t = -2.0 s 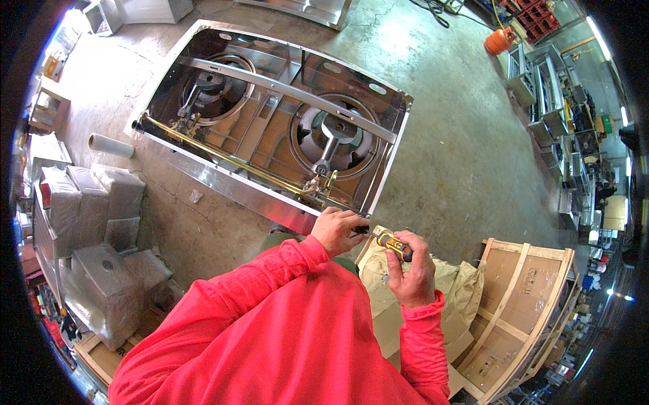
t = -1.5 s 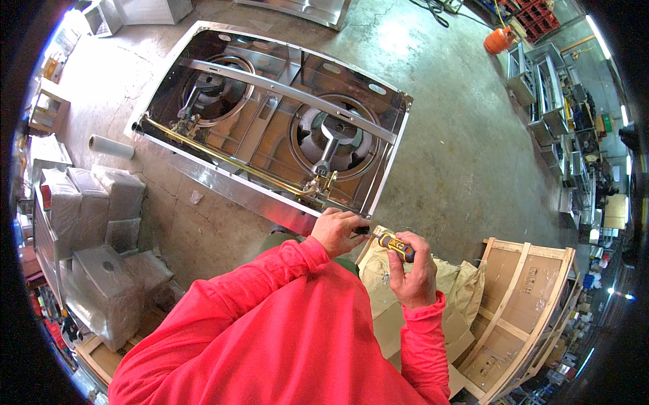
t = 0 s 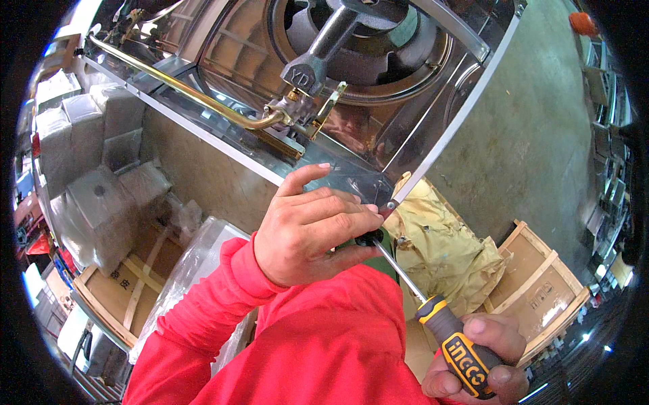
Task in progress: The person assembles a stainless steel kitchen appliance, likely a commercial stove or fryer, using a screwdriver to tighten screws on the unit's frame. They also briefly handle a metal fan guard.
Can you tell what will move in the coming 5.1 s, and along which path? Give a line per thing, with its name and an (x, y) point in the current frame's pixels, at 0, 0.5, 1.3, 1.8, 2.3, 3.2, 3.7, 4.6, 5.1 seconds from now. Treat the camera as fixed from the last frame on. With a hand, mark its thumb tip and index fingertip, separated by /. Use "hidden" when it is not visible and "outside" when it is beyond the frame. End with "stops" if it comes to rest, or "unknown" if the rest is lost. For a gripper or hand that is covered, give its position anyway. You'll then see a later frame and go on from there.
yellow and black screwdriver: (453, 342) (444, 346) (417, 348) (459, 328) (441, 332) (387, 353) (387, 348) (363, 367) hidden
black rubber stove foot: (369, 237) (369, 238) (369, 237) (374, 235) (373, 234) (368, 236) (370, 237) (375, 208) hidden
left hand: (368, 251)/(379, 224) (363, 253)/(380, 225) (367, 251)/(381, 224) (374, 252)/(384, 223) (369, 248)/(381, 221) (364, 257)/(374, 217) (364, 253)/(371, 223) (368, 222)/(377, 205) (403, 208)/(403, 198)
right hand: (442, 391)/(507, 376) (431, 392)/(494, 379) (397, 383)/(421, 395) (458, 359)/(504, 332) (439, 371)/(478, 355) (368, 400)/outside (363, 377)/(356, 401) (349, 371)/(369, 353) (449, 256)/(434, 227)

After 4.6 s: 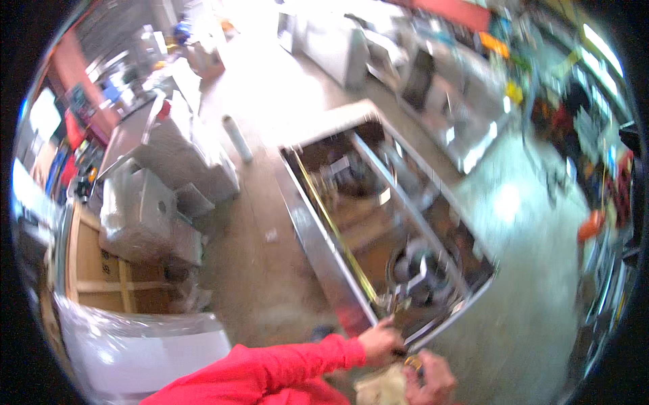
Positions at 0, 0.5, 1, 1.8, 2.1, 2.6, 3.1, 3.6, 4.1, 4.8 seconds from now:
left hand: (393, 357)/(399, 351) (412, 353)/(413, 349) (422, 352)/(424, 349) (427, 348)/(425, 346) (427, 347)/(425, 345) (426, 347)/(424, 344) (424, 345)/(422, 342) (422, 343)/(421, 340) (422, 340)/(422, 337) (423, 337)/(423, 333)
right hand: (408, 368)/(417, 359) (435, 357)/(431, 348) (444, 351)/(446, 350) (442, 353)/(442, 349) (451, 357)/(450, 353) (438, 374)/(432, 364) (438, 361)/(440, 357) (440, 360)/(442, 359) (441, 368)/(438, 361) (432, 366)/(436, 360)

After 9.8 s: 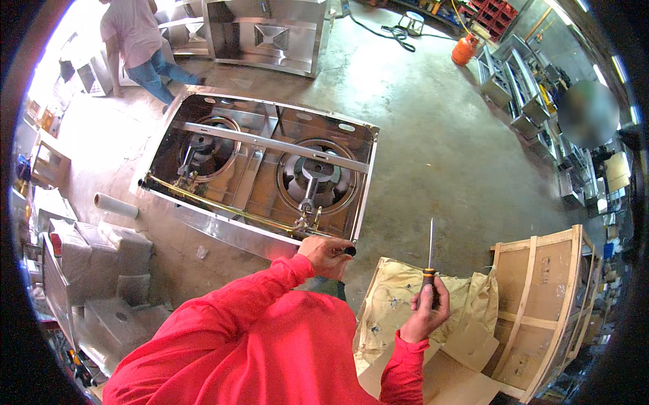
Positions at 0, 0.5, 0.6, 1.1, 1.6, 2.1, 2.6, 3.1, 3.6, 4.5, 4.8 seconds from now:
yellow and black screwdriver: (428, 286) (401, 269) (403, 274) (399, 273) (385, 258) (373, 255) (377, 257) hidden hidden hidden hidden
black rubber stove foot: (350, 250) (351, 250) (349, 249) (349, 251) (349, 250) (349, 250) (363, 255) hidden hidden (336, 251) (336, 251)
left hand: (348, 261)/(350, 246) (351, 259)/(350, 243) (353, 260)/(349, 243) (349, 269)/(350, 252) (350, 268)/(351, 251) (353, 266)/(353, 250) (369, 266)/(366, 252) (386, 246)/(383, 242) (373, 248)/(374, 241) (185, 277)/(188, 270) (155, 255)/(160, 254)
right hand: (428, 285)/(432, 278) (400, 272)/(405, 260) (401, 279)/(406, 266) (401, 283)/(398, 267) (394, 271)/(384, 255) (382, 268)/(373, 256) (389, 274)/(377, 262) (393, 252)/(390, 243) (374, 245)/(379, 240) (54, 291)/(51, 282) (55, 287)/(54, 282)

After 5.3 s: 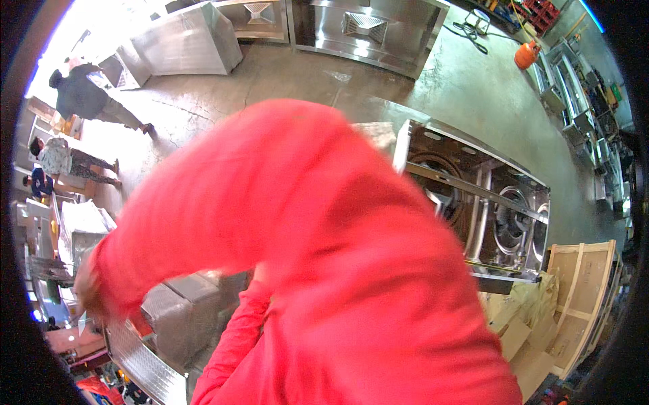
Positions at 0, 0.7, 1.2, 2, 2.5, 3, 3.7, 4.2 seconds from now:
yellow and black screwdriver: hidden (349, 236) (340, 192) (311, 181) (295, 224) (298, 211) (298, 210) (325, 182)
black rubber stove foot: (341, 227) (342, 228) (330, 174) (405, 124) (407, 128) (407, 115) (403, 118) (403, 132)
left hand: (287, 261)/(284, 257) (220, 191)/(223, 190) (306, 141)/(313, 145) (399, 120)/(400, 123) (400, 131)/(407, 132) (402, 125)/(409, 126) (401, 130)/(408, 130) (393, 136)/(406, 134)
right hand: (123, 302)/(118, 292) (341, 235)/(352, 232) (329, 178)/(331, 180) (321, 180)/(319, 180) (303, 216)/(301, 219) (305, 207)/(302, 209) (305, 206)/(302, 209) (324, 174)/(330, 187)

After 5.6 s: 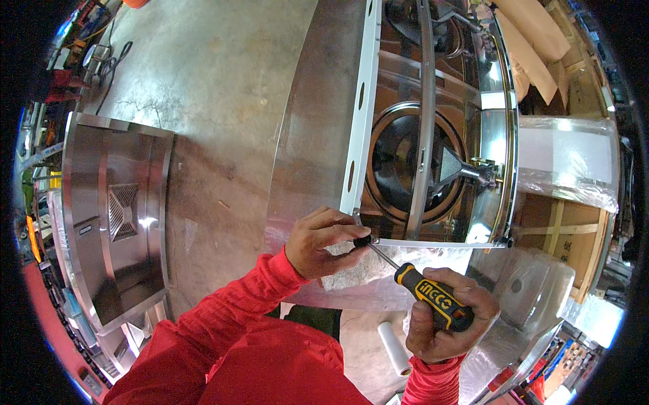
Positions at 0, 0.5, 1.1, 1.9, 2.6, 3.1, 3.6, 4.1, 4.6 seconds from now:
yellow and black screwdriver: (428, 292) (422, 292) (424, 269) (407, 282) (409, 281) (407, 269) (406, 257) (397, 261) (408, 250)
black rubber stove foot: (362, 240) (361, 240) (362, 240) (363, 238) (363, 236) (361, 229) (363, 215) stops
left hand: (359, 252)/(365, 232) (359, 253)/(364, 232) (358, 253)/(366, 231) (361, 250)/(365, 231) (362, 246)/(364, 229) (365, 239)/(368, 219) (367, 228)/(367, 210) stops
right hand: (403, 307)/(449, 293) (391, 303)/(434, 294) (395, 297)/(424, 276) (400, 313)/(446, 259) (389, 297)/(446, 236) (403, 275)/(433, 233) (400, 259)/(432, 226) (393, 261)/(419, 231) (391, 252)/(422, 233)

